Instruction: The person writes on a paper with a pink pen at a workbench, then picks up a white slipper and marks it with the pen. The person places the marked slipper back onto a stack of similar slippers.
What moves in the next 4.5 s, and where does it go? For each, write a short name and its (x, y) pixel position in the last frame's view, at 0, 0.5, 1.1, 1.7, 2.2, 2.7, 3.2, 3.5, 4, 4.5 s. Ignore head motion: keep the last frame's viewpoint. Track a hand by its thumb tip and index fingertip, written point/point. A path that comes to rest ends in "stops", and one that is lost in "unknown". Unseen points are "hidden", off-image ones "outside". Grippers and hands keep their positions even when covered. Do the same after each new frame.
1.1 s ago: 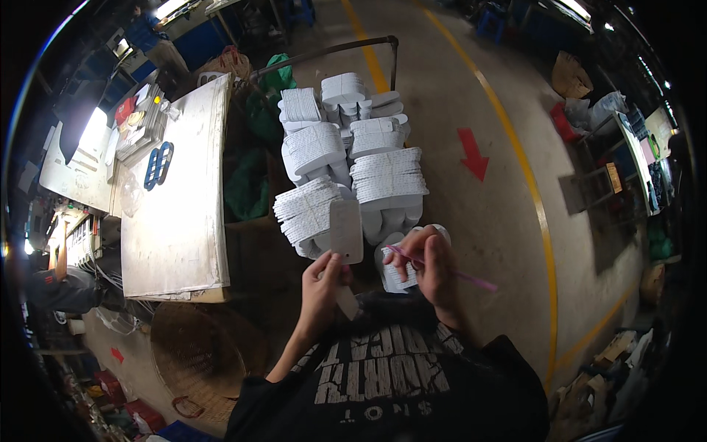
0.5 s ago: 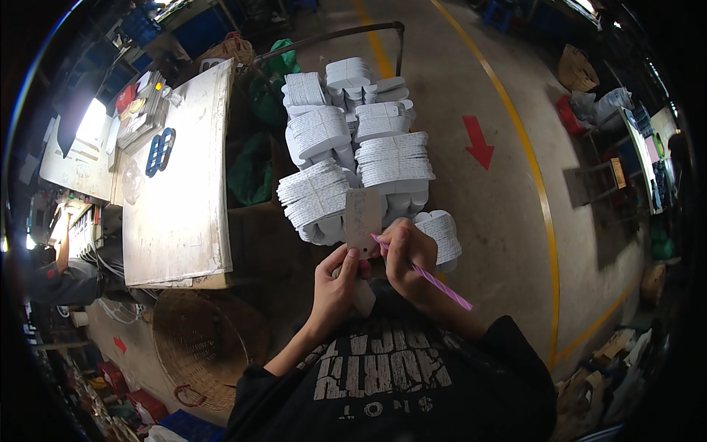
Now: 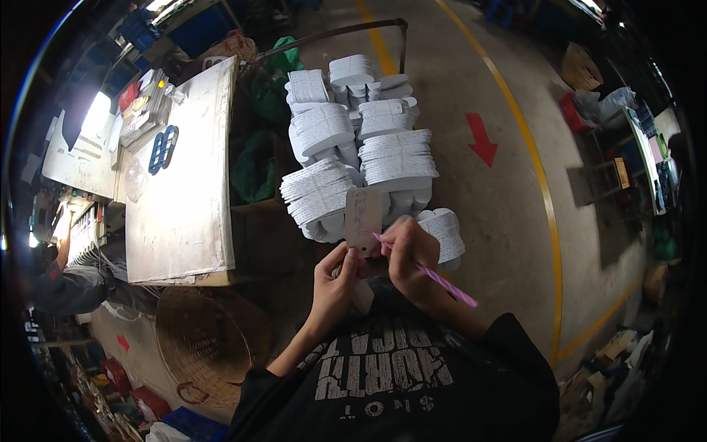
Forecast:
pink pen: (429, 272) (430, 241) (455, 207) (445, 193) (407, 176) (469, 237) (436, 245) (389, 300) (376, 349) (407, 361)
white paper tag with writing: (363, 220) (374, 234) (420, 193) (423, 180) (407, 169) stops
spare white paper tag: (362, 296) hidden hidden hidden hidden hidden (337, 288) hidden hidden hidden
left hand: (356, 249)/(368, 252) (353, 250)/(355, 246) (382, 188)/(381, 186) (396, 172)/(390, 174) (398, 170)/(391, 172) (363, 226)/(370, 222) (353, 259)/(352, 256) (334, 302)/(336, 296) (334, 345)/(335, 341) (368, 357)/(369, 352)
right hand: (396, 228)/(387, 242) (402, 229)/(396, 226) (432, 208)/(431, 205) (430, 196)/(432, 192) (409, 183)/(418, 177) (461, 224)/(446, 235) (423, 229)/(404, 248) (368, 286)/(359, 300) (358, 334)/(348, 344) (392, 348)/(380, 357)

